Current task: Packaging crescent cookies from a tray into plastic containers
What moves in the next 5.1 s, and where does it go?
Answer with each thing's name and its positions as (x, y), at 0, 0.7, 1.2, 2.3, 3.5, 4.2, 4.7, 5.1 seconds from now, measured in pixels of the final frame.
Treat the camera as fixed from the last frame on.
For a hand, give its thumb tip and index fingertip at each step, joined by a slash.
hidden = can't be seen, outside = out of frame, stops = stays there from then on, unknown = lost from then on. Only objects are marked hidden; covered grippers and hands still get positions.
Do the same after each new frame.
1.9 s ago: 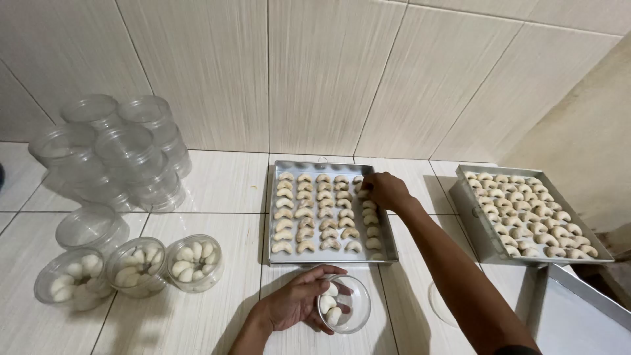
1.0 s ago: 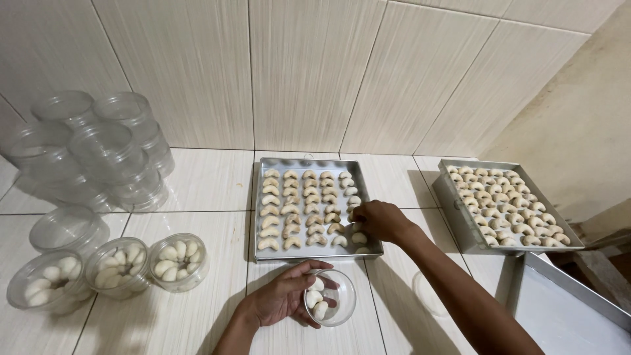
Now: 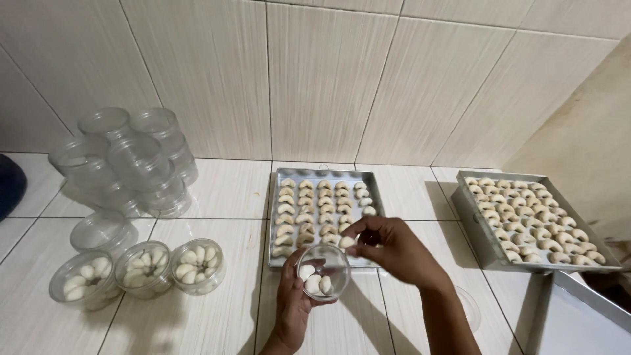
pale crescent cookie: (347, 242) hidden hidden (315, 281) (326, 293) (322, 290) (320, 282) (331, 276)
pale crescent cookie: (375, 248) (375, 248) (375, 248) (375, 248) (371, 250) (375, 237) (370, 230) (369, 233)
right hand: (349, 252)/(345, 240) (318, 264)/(316, 262) (317, 267)/(316, 269) (392, 238)/(384, 222) (378, 253)/(373, 249) (376, 243)/(372, 234) (373, 238)/(366, 229) (369, 243)/(366, 228)

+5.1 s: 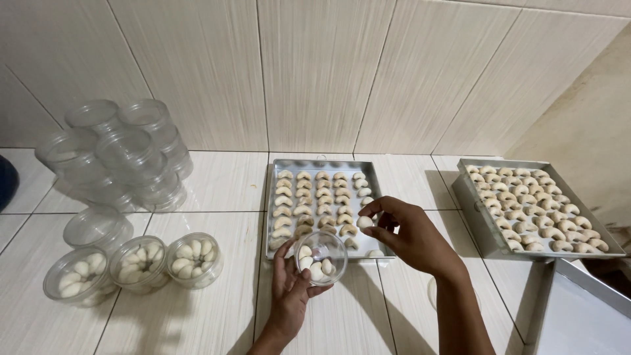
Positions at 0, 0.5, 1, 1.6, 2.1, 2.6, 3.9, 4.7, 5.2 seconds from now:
clear round plastic container: (320, 258) (317, 258) (313, 257) (313, 259) (312, 260) (311, 255) (337, 297) (333, 293) (332, 292)
pale crescent cookie: (366, 223) (328, 259) hidden hidden hidden hidden hidden hidden hidden
left hand: (307, 270)/(294, 240) (311, 272)/(298, 238) (313, 275)/(299, 240) (316, 277)/(299, 242) (315, 278)/(293, 235) (302, 270)/(289, 238) (324, 292)/(335, 264) (317, 279)/(331, 262) (316, 276)/(331, 260)
right hand: (365, 233)/(362, 218) (330, 262)/(326, 247) (316, 251)/(318, 247) (318, 258)/(315, 252) (321, 266)/(315, 250) (325, 234)/(334, 206) (374, 205)/(376, 209) (392, 246)/(379, 234) (388, 249)/(378, 247)

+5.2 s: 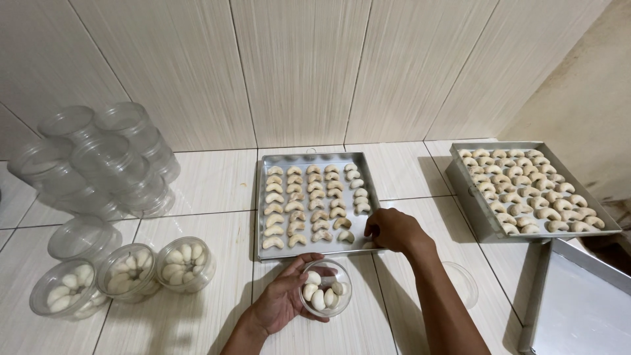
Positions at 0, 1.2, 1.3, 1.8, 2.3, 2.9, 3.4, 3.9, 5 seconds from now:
clear round plastic container: (324, 288) (321, 276) (319, 271) (313, 259) (311, 257) (312, 253) (307, 254) (306, 255) (311, 258)
pale crescent cookie: hidden (362, 225) (362, 221) (362, 216) (362, 215) (335, 231) hidden hidden hidden
left hand: (306, 273)/(323, 255) (297, 268)/(315, 243) (299, 267)/(311, 240) (291, 262)/(297, 231) (298, 269)/(294, 231) (292, 261)/(293, 231) (298, 264)/(294, 230) (299, 267)/(296, 231) (295, 261)/(295, 232)
right hand: (380, 239)/(370, 238) (367, 231)/(366, 221) (366, 227)/(363, 220) (367, 223)/(362, 215) (367, 224)/(363, 214) (343, 241)/(339, 228) (315, 253)/(309, 240) (310, 252)/(308, 247) (313, 255)/(307, 246)

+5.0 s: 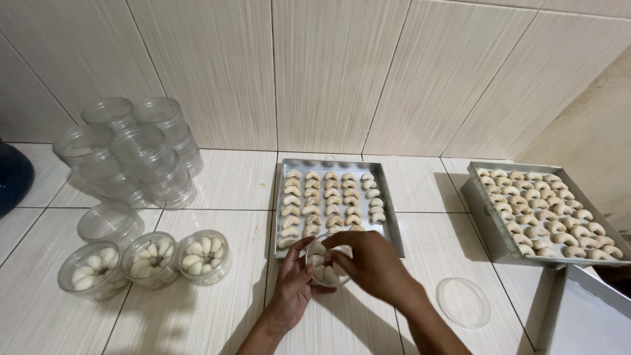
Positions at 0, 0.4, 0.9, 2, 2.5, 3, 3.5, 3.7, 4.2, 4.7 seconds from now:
clear round plastic container: (327, 261) (335, 279) (326, 272) (311, 265) stops
left hand: (312, 262)/(313, 235) (316, 269)/(322, 250) (309, 261)/(312, 244) (290, 260)/(297, 239) stops
right hand: (332, 258)/(325, 248) (380, 205)/(385, 221) (386, 219)/(387, 213) (395, 210)/(391, 206) (389, 229)/(381, 208) (376, 226)/(371, 210) (382, 209)/(376, 203) (375, 217)/(374, 212) (375, 196)/(374, 198) (374, 200)/(368, 198)

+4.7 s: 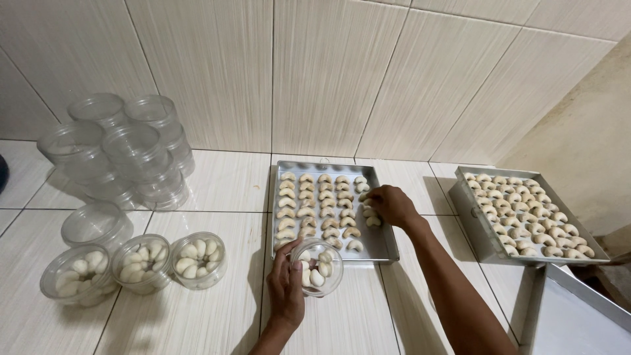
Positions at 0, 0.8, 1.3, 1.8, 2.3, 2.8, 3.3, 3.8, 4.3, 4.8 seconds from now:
clear round plastic container: (315, 267) (324, 266) (338, 265) (344, 264) (345, 263) (349, 265) (353, 272) stops
pale crescent cookie: (368, 201) (372, 225) (372, 224) (371, 226) (367, 231) (344, 257) hidden hidden hidden hidden
left hand: (298, 262)/(303, 243) (306, 269)/(311, 238) (320, 268)/(319, 239) (331, 275)/(324, 240) (334, 280)/(324, 243) (347, 286)/(325, 241) (359, 294)/(340, 249) (362, 298)/(343, 252) (356, 290)/(334, 247) (357, 289)/(334, 245)
right hand: (372, 203)/(365, 200) (380, 231)/(373, 224) (380, 234)/(375, 222) (379, 235)/(376, 226) (377, 243)/(378, 229) (358, 269)/(359, 255) (356, 269)/(358, 260) (359, 274)/(362, 273) (373, 264)/(369, 254) (367, 267)/(365, 253)

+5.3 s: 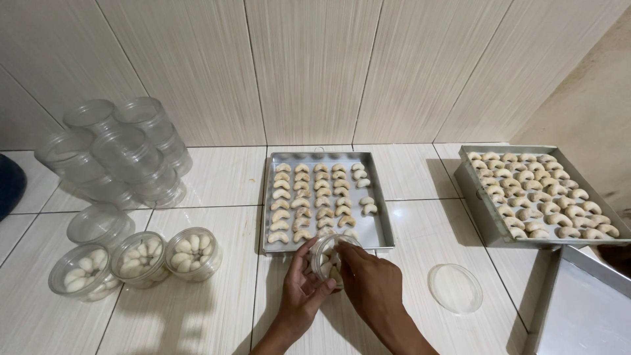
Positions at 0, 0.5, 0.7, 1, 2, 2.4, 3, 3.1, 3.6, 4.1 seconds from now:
clear round plastic container: (332, 261) (306, 250) (303, 251) (298, 250) (301, 253) (301, 254) (299, 254) (299, 253) (297, 253) (307, 256)
pale crescent cookie: (370, 209) (370, 209) (370, 209) (370, 209) (363, 212) (364, 212) (365, 216) (366, 215) (373, 216) (391, 206)
left hand: (334, 280)/(317, 238) (295, 264)/(286, 231) (290, 263)/(283, 232) (284, 260)/(277, 231) (284, 261)/(282, 234) (285, 260)/(283, 235) (283, 262)/(281, 233) (283, 262)/(281, 234) (279, 260)/(278, 231) (289, 261)/(293, 236)
right hand: (346, 263)/(341, 244) (382, 228)/(392, 204) (376, 231)/(377, 217) (374, 236)/(371, 225) (368, 214)/(363, 215) (369, 216)/(360, 214) (369, 217)/(363, 210) (369, 219)/(365, 214) (373, 224)/(374, 210) (389, 214)/(391, 203)

